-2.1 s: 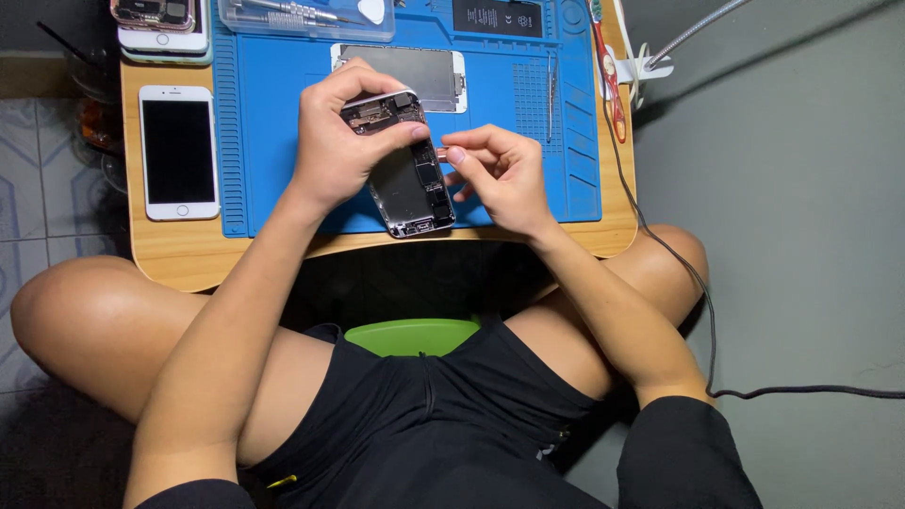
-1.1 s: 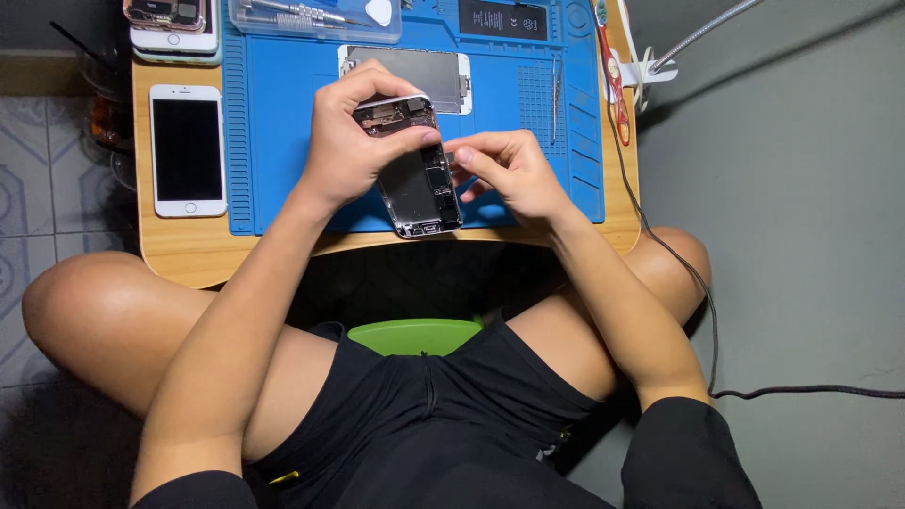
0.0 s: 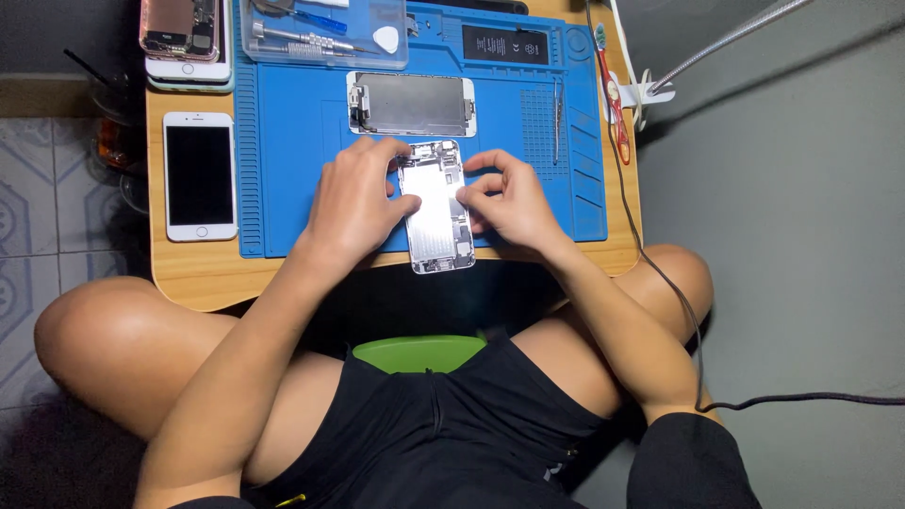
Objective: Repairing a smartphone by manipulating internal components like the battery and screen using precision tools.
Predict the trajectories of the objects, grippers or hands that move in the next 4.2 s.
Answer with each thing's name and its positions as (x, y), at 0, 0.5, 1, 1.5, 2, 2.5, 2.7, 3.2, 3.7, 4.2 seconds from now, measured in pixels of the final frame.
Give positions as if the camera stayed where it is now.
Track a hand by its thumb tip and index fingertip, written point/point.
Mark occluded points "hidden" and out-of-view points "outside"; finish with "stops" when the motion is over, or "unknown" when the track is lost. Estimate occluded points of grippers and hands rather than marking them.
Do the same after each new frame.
black phone battery: (505, 45) (505, 45) (471, 42) (480, 42) (450, 164) (429, 202) stops
left hand: (409, 203)/(409, 153) (397, 177)/(398, 131) (415, 187)/(411, 138) (408, 184)/(407, 142) (398, 184)/(407, 144) (393, 194)/(406, 149) (395, 186)/(412, 148) (420, 216)/(418, 174) (429, 217)/(417, 171) (452, 232)/(434, 186)
right hand: (461, 195)/(467, 169) (477, 157)/(474, 146) (483, 32)/(479, 24) (486, 43)/(491, 25) (467, 139)/(470, 105) (434, 178)/(431, 149) (433, 181)/(431, 156) (456, 211)/(457, 205) (451, 216)/(459, 215) (455, 215)/(457, 215)

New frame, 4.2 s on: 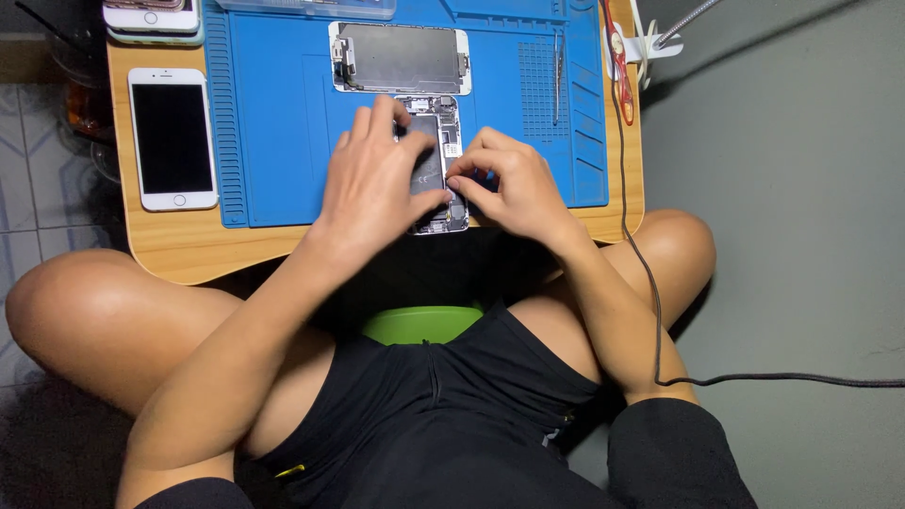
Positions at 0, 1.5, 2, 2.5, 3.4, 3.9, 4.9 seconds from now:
black phone battery: (428, 167) (425, 170) (424, 173) (424, 175) (419, 148) stops
left hand: (448, 197)/(427, 147) (431, 211)/(431, 167) (438, 212)/(430, 176) (440, 215)/(433, 171) (426, 223)/(429, 204) (426, 224)/(427, 203) (421, 239)/(426, 200)

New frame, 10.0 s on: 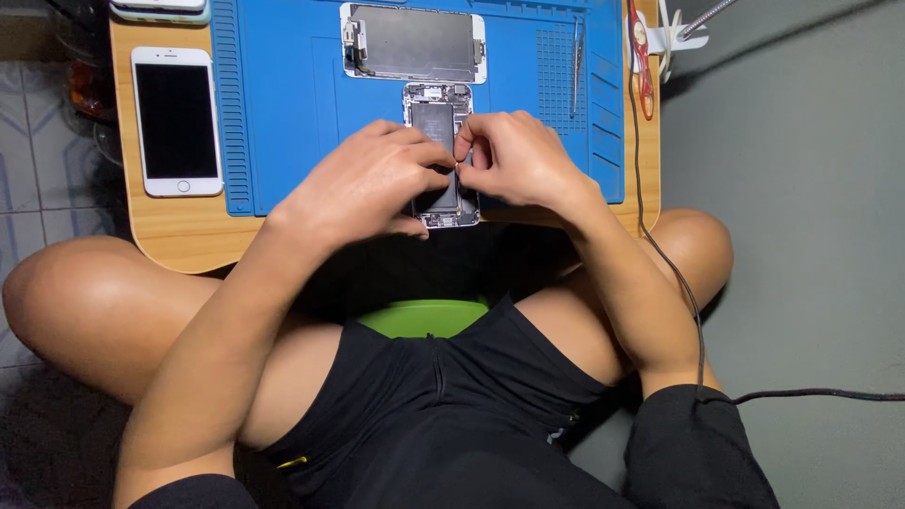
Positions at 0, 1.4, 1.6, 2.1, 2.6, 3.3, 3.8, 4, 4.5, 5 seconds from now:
open smartphone body: (441, 156) (442, 164) (440, 169) (443, 156) (447, 118) stops
black phone battery: (434, 139) (433, 153) (430, 156) (433, 143) (438, 106) (439, 125) stops
white-framed phone screen assembly: (414, 44) (417, 51) (421, 52) (449, 15) (555, 48) (421, 8) (433, 11) outside outside outside
left hand: (422, 239)/(432, 193) (440, 209)/(462, 193) (430, 214)/(458, 200) (443, 227)/(468, 187) (457, 193)/(475, 149) (444, 64)/(439, 63) (457, 69)/(449, 66) (456, 53)/(456, 35) (463, 22)/(444, 18) (450, 26)/outside
right hand: (457, 176)/(464, 164) (471, 97)/(477, 27) (479, 104)/(483, 31) (514, 2)/(514, 5) (599, 0)/outside (484, 111)/(481, 104) (469, 110)/(473, 110) (481, 85)/(480, 88) (477, 60)/(473, 58) (478, 64)/(468, 64)

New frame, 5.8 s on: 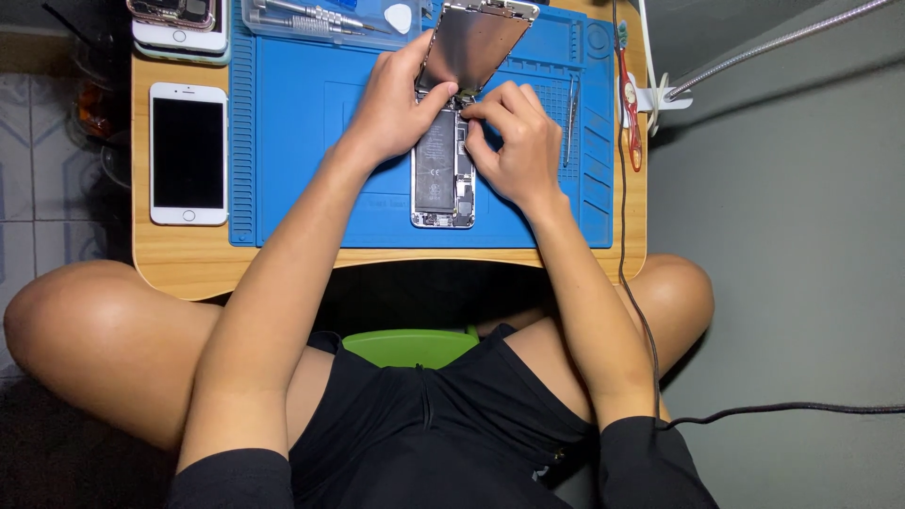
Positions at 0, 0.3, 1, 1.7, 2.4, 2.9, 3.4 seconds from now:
left hand: (455, 83)/(453, 56) (452, 82)/(451, 53) (457, 93)/(455, 45) (460, 100)/(452, 36) stops

